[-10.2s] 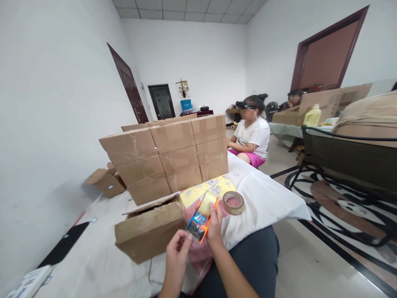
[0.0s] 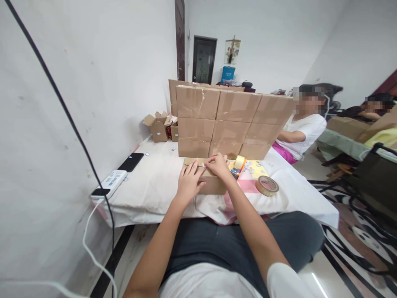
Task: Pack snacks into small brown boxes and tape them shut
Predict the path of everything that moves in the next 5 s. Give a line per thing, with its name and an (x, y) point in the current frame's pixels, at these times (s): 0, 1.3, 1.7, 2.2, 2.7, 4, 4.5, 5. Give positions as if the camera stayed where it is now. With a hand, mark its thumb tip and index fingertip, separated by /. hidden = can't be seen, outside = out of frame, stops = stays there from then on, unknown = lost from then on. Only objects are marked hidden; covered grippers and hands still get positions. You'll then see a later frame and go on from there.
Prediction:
small brown cardboard box: (205, 177) (317, 162) (286, 153) (282, 151) (282, 151) hidden hidden hidden
small brown cardboard box with tabbed flaps: (157, 128) (157, 128) (157, 128) (157, 128) (157, 128) (151, 121) stops
left hand: (203, 182)/(205, 169) (206, 179)/(208, 172) (206, 183)/(207, 177) (204, 183)/(206, 179) (165, 150)/(165, 152) (150, 132)/(143, 129) (154, 129)/(149, 127) (155, 128)/(149, 122)
right hand: (205, 163)/(206, 166) (315, 176)/(346, 172) (285, 161)/(301, 155) (289, 156)/(295, 157) (213, 142)/(220, 150) unknown

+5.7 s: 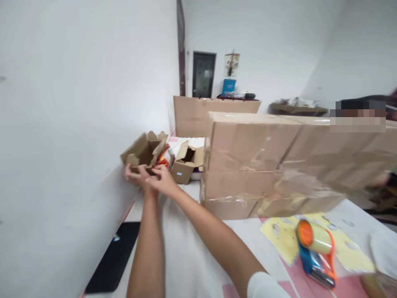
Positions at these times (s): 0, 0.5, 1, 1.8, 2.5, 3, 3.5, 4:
small brown cardboard box with tabbed flaps: (144, 157) (115, 243) outside outside (302, 295) outside outside outside
red snack packet: (164, 159) (144, 235) outside outside outside (376, 261) (237, 221) (235, 228)
right hand: (144, 181)/(147, 171) outside/(97, 289) outside outside outside unknown

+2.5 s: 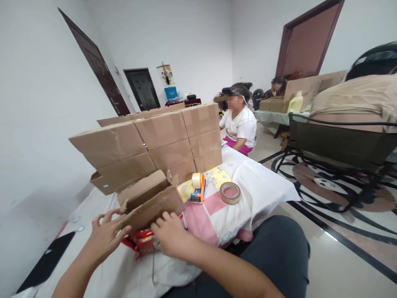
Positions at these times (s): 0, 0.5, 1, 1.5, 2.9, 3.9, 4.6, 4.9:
orange and blue tape dispenser: (197, 188) (197, 188) (197, 188) (197, 188) (197, 188) hidden (199, 190) (208, 186)
small brown cardboard box with tabbed flaps: (149, 205) (138, 215) (125, 221) (108, 229) (154, 216) (162, 219) stops
red snack packet: (141, 241) (174, 173) (152, 194) (162, 200) (162, 200) hidden hidden hidden
left hand: (129, 225)/(131, 218) (97, 234)/(110, 229) (115, 223)/(116, 222) (118, 240)/(91, 221) (128, 224)/(122, 209) (164, 220)/(163, 203) (192, 209)/(193, 194) (201, 199)/(205, 197)
right hand: (155, 242)/(155, 230) (161, 194)/(161, 175) (150, 201)/(137, 192) (155, 179)/(156, 175) (182, 194)/(180, 181) unknown

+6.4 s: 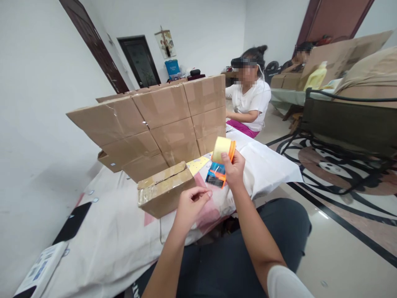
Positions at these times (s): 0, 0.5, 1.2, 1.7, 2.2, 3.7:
orange and blue tape dispenser: (220, 162) (220, 162) (213, 173) (214, 167) hidden (204, 180)
left hand: (211, 193)/(211, 195) (214, 196)/(213, 196) (213, 163)/(207, 142) (214, 202)/(211, 204) (209, 199)/(207, 209) (198, 201)/(202, 211)
right hand: (224, 151)/(222, 157) (220, 154)/(220, 159) (216, 163)/(207, 162) (222, 153)/(213, 159) unknown

